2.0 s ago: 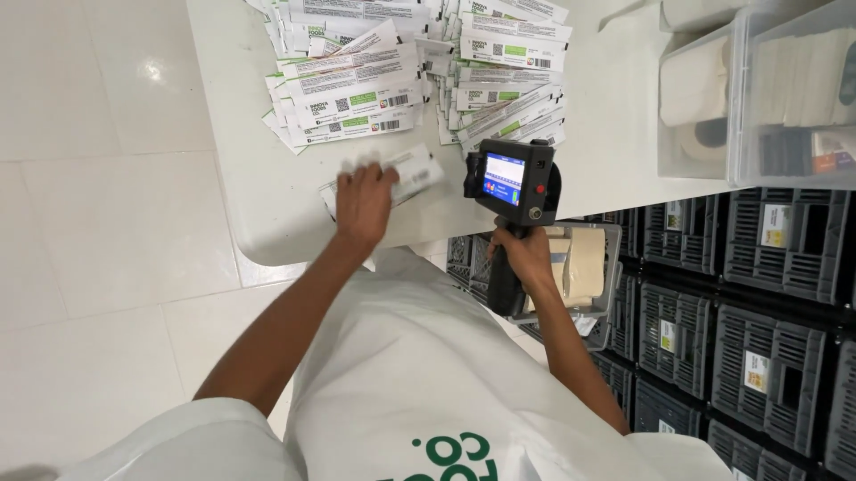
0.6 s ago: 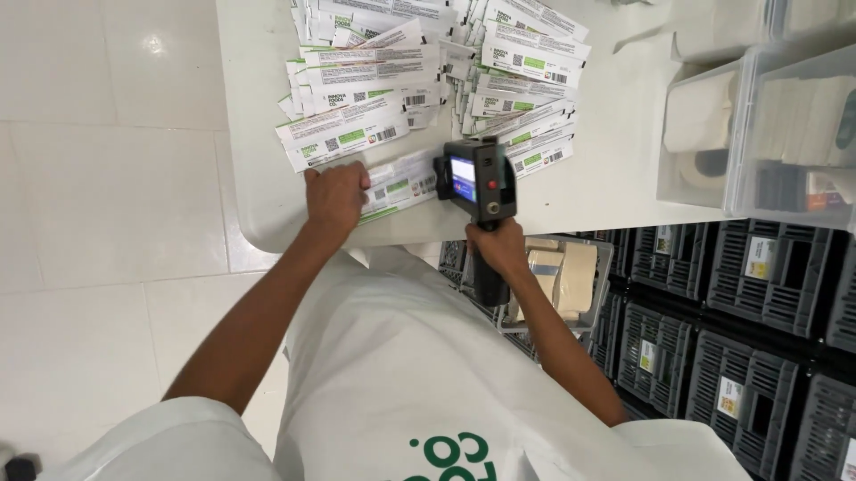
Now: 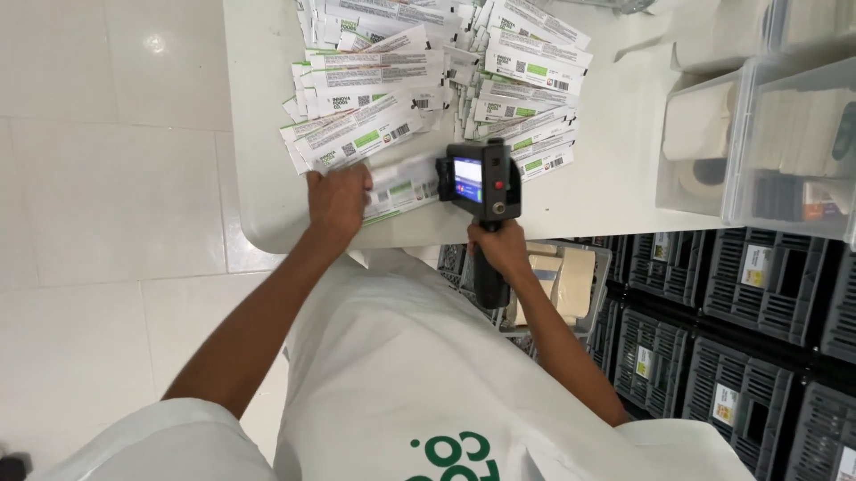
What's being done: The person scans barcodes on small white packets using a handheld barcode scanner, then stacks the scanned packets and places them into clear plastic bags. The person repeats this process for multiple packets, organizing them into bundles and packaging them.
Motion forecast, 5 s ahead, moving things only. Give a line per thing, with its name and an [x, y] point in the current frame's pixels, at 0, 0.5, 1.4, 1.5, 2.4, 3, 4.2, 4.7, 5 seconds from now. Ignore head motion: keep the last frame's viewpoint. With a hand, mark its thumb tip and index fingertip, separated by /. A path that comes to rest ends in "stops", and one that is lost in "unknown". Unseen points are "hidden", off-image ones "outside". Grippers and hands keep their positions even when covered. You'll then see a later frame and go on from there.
black handheld scanner: [484, 207] [467, 209] [481, 206] [475, 204] [482, 200] [491, 203] [504, 206] [438, 191] [489, 172]
white packet with green label: [391, 179] [364, 140] [364, 140] hidden hidden hidden hidden hidden hidden
white packet with green label: hidden [394, 196] [389, 177] [375, 143] [364, 137] [364, 137] hidden hidden hidden
white packet with green label: hidden hidden hidden [391, 194] [392, 194] [395, 190] [362, 135] stops
white packet with green label: hidden hidden hidden hidden hidden hidden [389, 178] [376, 190] [387, 173]
left hand: [365, 196]/[362, 194] [366, 206]/[366, 200] [361, 189]/[359, 183] [338, 164]/[337, 140] [365, 203]/[359, 189] [368, 202]/[368, 200] [406, 221]/[403, 222] [367, 200]/[356, 177] [360, 188]/[357, 183]
right hand: [463, 234]/[472, 233] [453, 235]/[460, 244] [466, 235]/[473, 241] [461, 233]/[467, 241] [468, 235]/[462, 222] [475, 233]/[478, 238] [476, 235]/[483, 227] [432, 224]/[442, 232] [476, 205]/[481, 211]

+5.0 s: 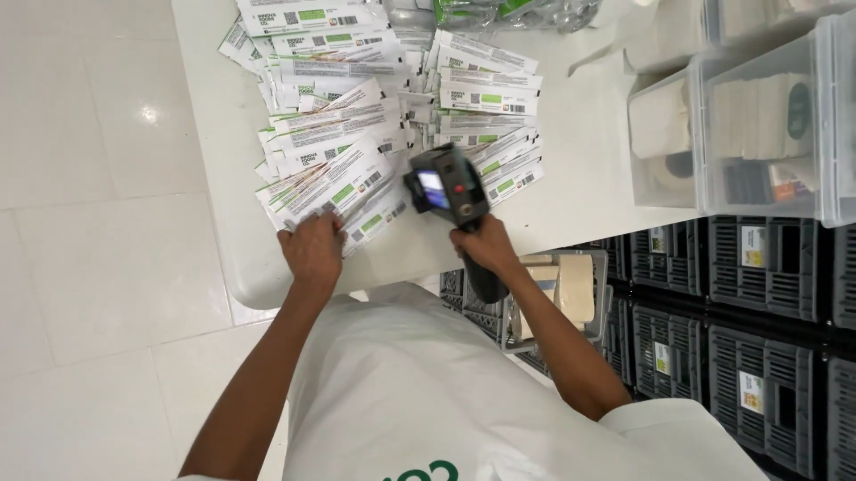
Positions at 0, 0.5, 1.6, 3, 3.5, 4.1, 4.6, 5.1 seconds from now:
black handheld scanner: [457, 204] [584, 165] [581, 149] stops
bundle of white and green packets: [328, 110] [328, 110] [344, 97] [360, 158] [361, 164] [379, 179] [391, 189] [432, 164]
white packet with green label: [364, 218] [360, 195] hidden hidden hidden hidden hidden hidden
left hand: [340, 236]/[336, 232] [323, 208]/[322, 204] outside [392, 117]/[330, 94] [408, 163]/[343, 122] [413, 159]/[340, 136] [408, 201]/[377, 187] [457, 190]/[433, 133]
right hand: [450, 238]/[456, 242] [554, 182]/[560, 180] [355, 192]/[400, 167] [397, 156]/[432, 158] [391, 169]/[431, 174] [415, 183]/[427, 182] [412, 193]/[417, 177] [437, 189]/[436, 159]

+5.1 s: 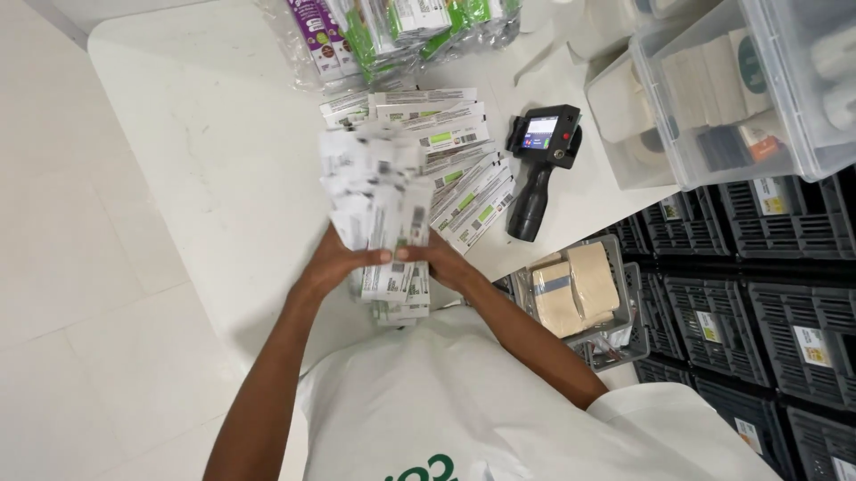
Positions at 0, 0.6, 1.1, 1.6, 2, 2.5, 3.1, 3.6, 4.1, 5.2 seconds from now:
bundle of white and green packets: [384, 227] [420, 267] [413, 239] [431, 246] [431, 285] [414, 224] [443, 209] [550, 220] [591, 155] [499, 200]
left hand: [404, 254]/[377, 199] [418, 300]/[394, 223] [415, 276]/[391, 198] [464, 230]/[411, 191] [436, 196]/[443, 170] [370, 268]/[375, 231] [452, 245]/[414, 220] [757, 100]/[718, 49] outside [415, 219]/[435, 198]
right hand: [390, 254]/[389, 220] [417, 311]/[420, 231] [411, 279]/[406, 239] [433, 231]/[426, 212] [433, 258]/[415, 242] [414, 240]/[448, 162] [432, 222]/[436, 184] [532, 197]/[524, 169] [577, 204]/[569, 183] [494, 208]/[474, 189]

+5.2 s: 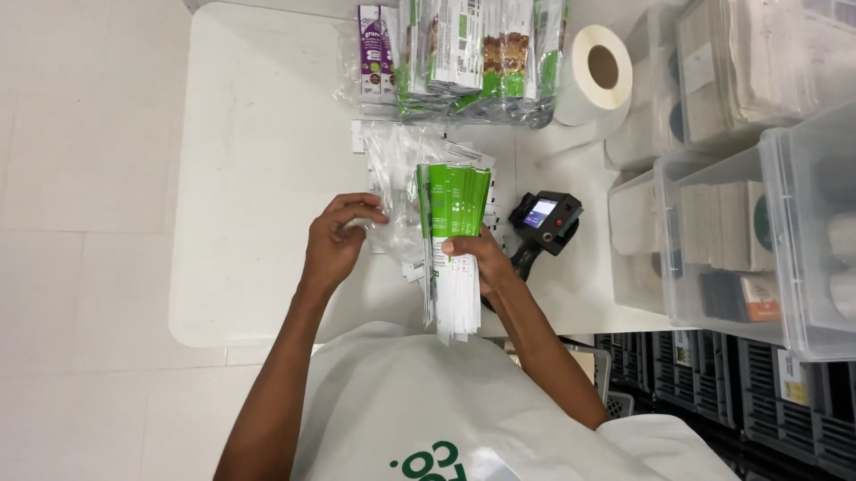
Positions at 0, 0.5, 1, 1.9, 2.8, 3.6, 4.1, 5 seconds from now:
bundle of white and green packets: [453, 247] [400, 260] [389, 257] [393, 260] [310, 56] stops
bundle of white and green packets: [461, 151] [461, 151] [461, 151] [461, 151] [461, 151] [441, 195] [439, 189] [434, 223]
clear plastic bag: [396, 187] [374, 213] [377, 216] [388, 247] [308, 47] stops
clear plastic bag: hidden [450, 231] [450, 231] [450, 231] [438, 214] [295, 157] stops
left hand: [359, 228]/[383, 216] [356, 220]/[354, 205] [349, 220]/[353, 209] [424, 272]/[396, 276] [383, 242]/[387, 185] [453, 175]/[444, 137] [455, 147]/[406, 126] [450, 227]/[409, 195]
right hand: [447, 253]/[438, 230] [382, 268]/[389, 238] [376, 273]/[392, 233] [396, 281]/[422, 245] [405, 221]/[402, 217] [456, 268]/[489, 264] [448, 227]/[475, 242] [447, 228]/[472, 225]

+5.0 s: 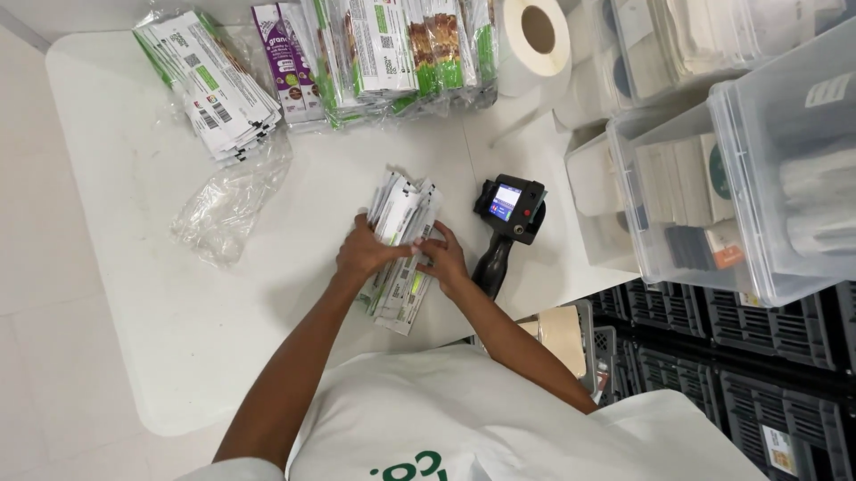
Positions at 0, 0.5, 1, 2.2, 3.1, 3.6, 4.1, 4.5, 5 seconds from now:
bundle of white and green packets: [400, 249] [397, 254] [403, 252] [402, 258] [400, 267] [410, 271] [388, 261] [407, 244] [397, 245]
left hand: [418, 246]/[365, 216] [361, 231]/[357, 228] [411, 245]/[348, 211] [422, 266]/[387, 255] [415, 285]/[407, 237] [389, 265]/[393, 236] [405, 282]/[369, 263] [393, 264]/[366, 246] [250, 212]/[249, 224]
right hand: [414, 242]/[437, 228] [404, 250]/[441, 255] [425, 245]/[429, 247] [422, 247]/[420, 233] [391, 300]/[401, 231] [421, 275]/[407, 229] [365, 279]/[375, 241] [376, 251]/[394, 231] [372, 250]/[385, 229]

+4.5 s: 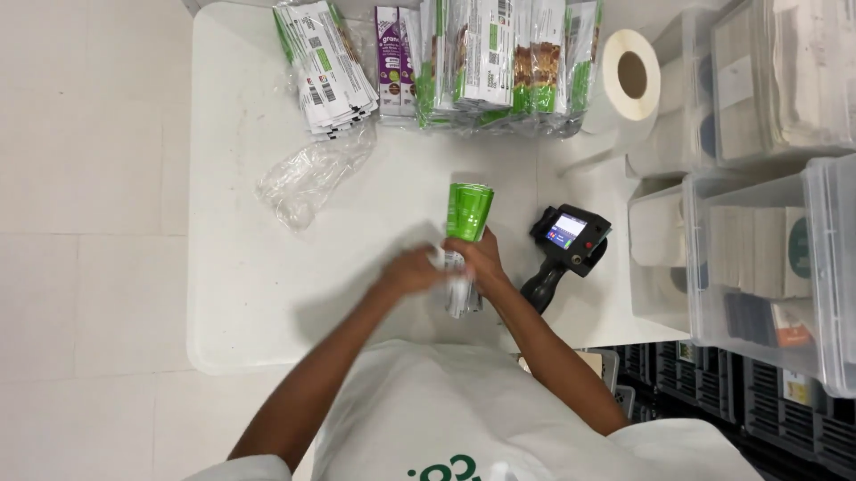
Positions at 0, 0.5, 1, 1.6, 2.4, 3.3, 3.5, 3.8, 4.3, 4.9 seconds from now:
bundle of white and green packets: [465, 246] [456, 246] [422, 256] [424, 261] [423, 277] [257, 84] [254, 77] stops
clear plastic bag: [310, 178] [304, 171] [352, 202] [392, 215] [407, 230] [253, 68] [251, 64] stops
bagged bundle of packets: [486, 51] [486, 51] [486, 51] [486, 51] [486, 51] [486, 51] [486, 36] [490, 42] [425, 247] [425, 346]
left hand: [446, 263]/[421, 242] [324, 186]/[319, 197] [335, 221]/[339, 214] [359, 217]/[362, 203] [416, 251]/[397, 226] [250, 107]/[220, 86] [248, 113]/[209, 90] [330, 93]/[300, 75] [454, 247]/[433, 233] [424, 342]/[425, 346]
right hand: [436, 246]/[454, 232] [433, 244]/[446, 228] [403, 271]/[399, 249] [412, 285]/[405, 258] [396, 275]/[418, 243] [441, 139]/[457, 114] [443, 79]/[509, 40] [459, 62]/[522, 37] [456, 271]/[428, 193] [453, 371]/[436, 324]

